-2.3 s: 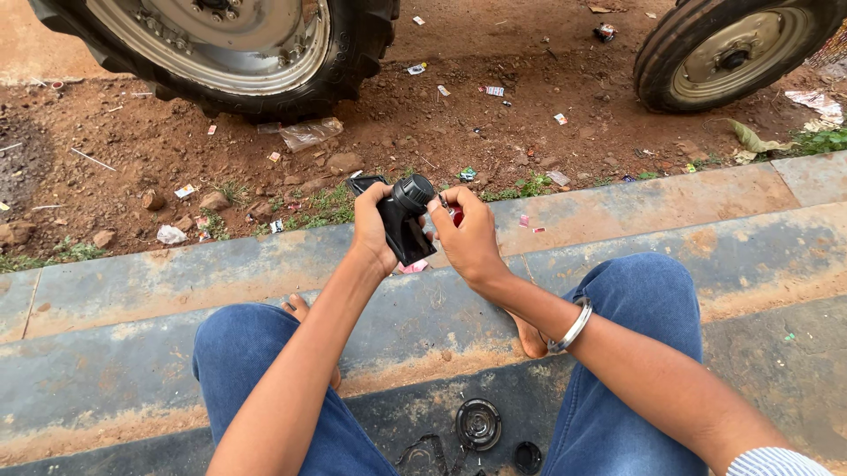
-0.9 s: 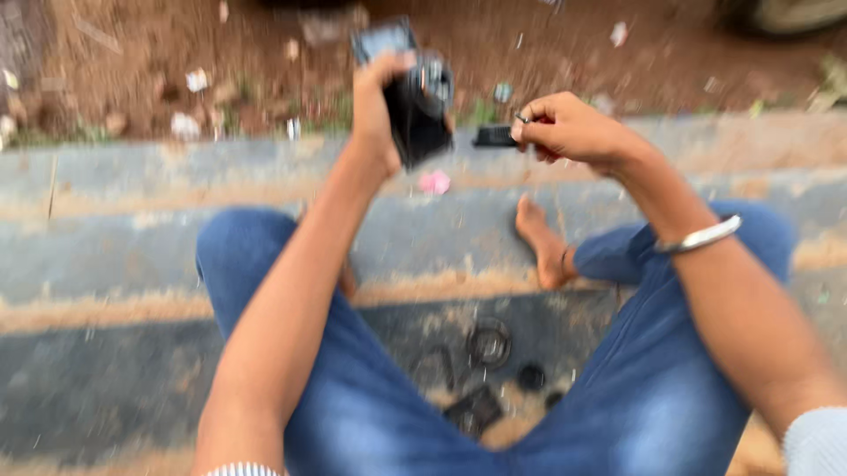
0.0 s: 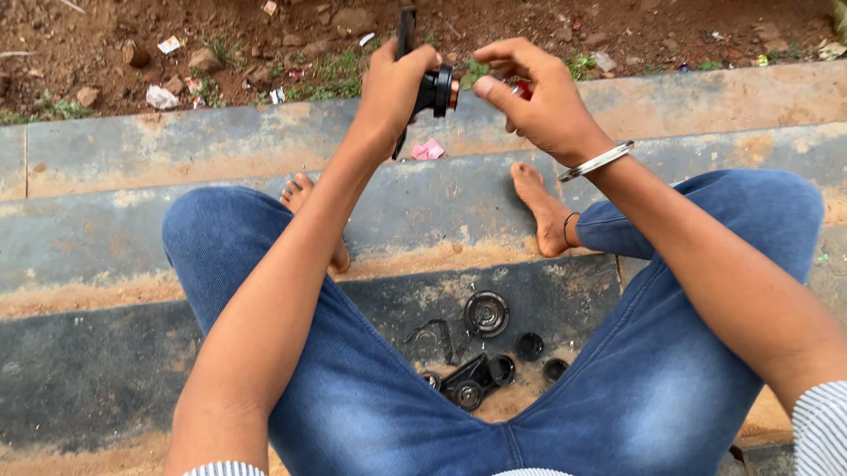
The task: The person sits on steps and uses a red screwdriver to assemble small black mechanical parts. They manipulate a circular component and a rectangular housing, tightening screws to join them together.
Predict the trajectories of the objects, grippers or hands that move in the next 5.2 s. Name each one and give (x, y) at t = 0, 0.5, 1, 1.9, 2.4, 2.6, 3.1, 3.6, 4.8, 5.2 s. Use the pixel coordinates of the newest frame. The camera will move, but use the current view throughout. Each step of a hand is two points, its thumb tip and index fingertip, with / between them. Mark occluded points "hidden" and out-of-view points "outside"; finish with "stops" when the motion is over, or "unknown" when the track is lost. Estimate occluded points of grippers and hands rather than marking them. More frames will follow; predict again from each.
black rectangular housing: (413, 87) (426, 77) (430, 72) (414, 49) (425, 60) (418, 61) (417, 71) (430, 101) (430, 96) (430, 78)
red screwdriver: (521, 91) (507, 93) (506, 94) (503, 66) (487, 88) (465, 110) (466, 112) hidden hidden hidden
small black ring: (443, 90) (455, 81) (462, 78) (448, 35) (455, 56) (448, 62) (450, 75) (444, 88) (449, 82) (461, 78)
left hand: (430, 54)/(425, 64) (441, 45)/(441, 54) (444, 46)/(452, 47) (420, 8)/(427, 18) (427, 29)/(417, 40) (424, 29)/(412, 43) (431, 50)/(405, 57) (421, 63)/(416, 76) (423, 55)/(405, 77) (446, 54)/(409, 63)
right hand: (478, 100)/(475, 70) (464, 104)/(477, 62) (472, 97)/(488, 63) (473, 42)/(481, 13) (472, 38)/(470, 61) (466, 46)/(458, 79) (465, 49)/(456, 88) (455, 52)/(456, 91) (449, 49)/(461, 95) (463, 45)/(466, 99)

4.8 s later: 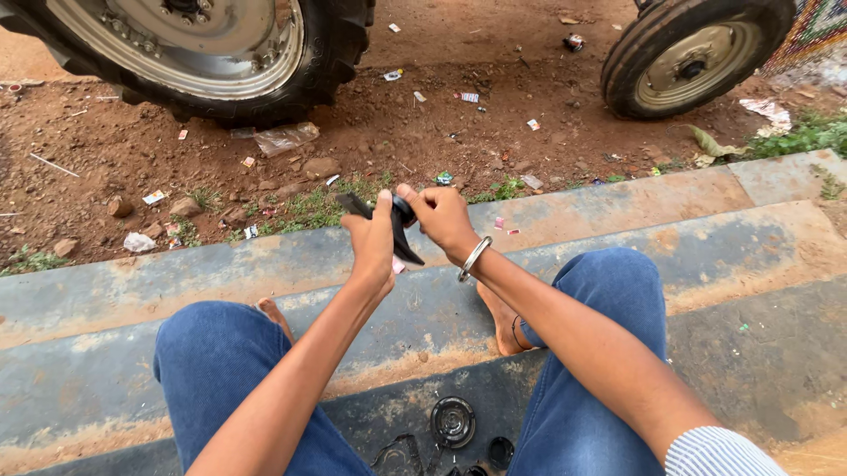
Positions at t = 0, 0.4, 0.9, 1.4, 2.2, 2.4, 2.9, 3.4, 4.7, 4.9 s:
black rectangular housing: (389, 222) (387, 207) (387, 210) (389, 212) (381, 218) (380, 216) (361, 229) (384, 237) (359, 190) (355, 186)
small black ring: (404, 212) (412, 209) (408, 208) (410, 207) (405, 213) (402, 213) (380, 228) (407, 235) (387, 181) (381, 181)
left hand: (381, 195)/(368, 209) (399, 193)/(371, 200) (397, 194)/(373, 202) (396, 194)/(375, 200) (389, 199)/(369, 207) (392, 203)/(367, 210) (386, 221)/(353, 220) (405, 237)/(373, 231) (361, 180)/(362, 163) (360, 178)/(356, 163)
right hand: (401, 190)/(413, 221) (412, 187)/(418, 223) (413, 187)/(417, 221) (413, 184)/(420, 220) (405, 191)/(409, 218) (406, 193)/(410, 218) (382, 209)/(396, 234) (404, 215)/(420, 234) (393, 193)/(395, 182) (388, 197)/(398, 188)

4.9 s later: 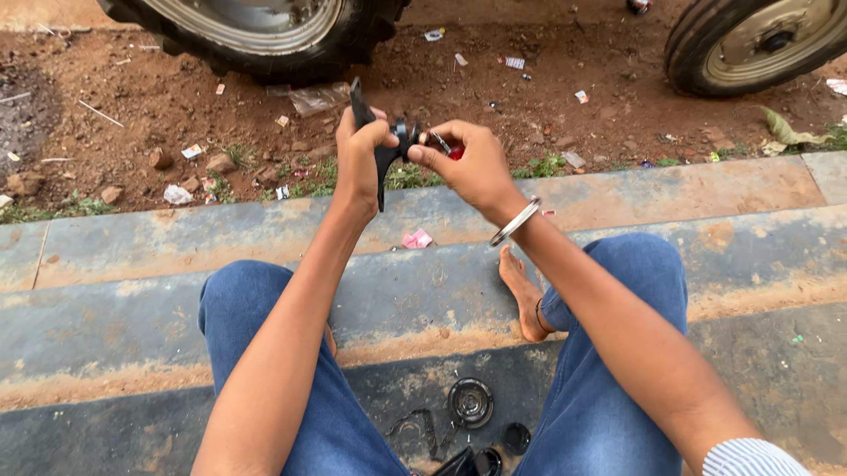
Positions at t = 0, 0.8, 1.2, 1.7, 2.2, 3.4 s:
black rectangular housing: (377, 140) (402, 141) (403, 146) (405, 141) (403, 149) (453, 417)
red screwdriver: (453, 151) (461, 149) (462, 154) (462, 155) (446, 174) (472, 168)
small black ring: (408, 138) (423, 151) (428, 154) (431, 153) (426, 162) (439, 149)
left hand: (386, 133)/(382, 117) (400, 142)/(407, 128) (405, 145)/(404, 138) (407, 143)/(403, 149) (412, 143)/(397, 146) (405, 168)/(414, 181)
right hand: (414, 155)/(425, 146) (425, 163)/(447, 153) (428, 165)/(454, 152) (430, 164)/(457, 150) (419, 176)/(445, 169) (446, 148)/(441, 143)

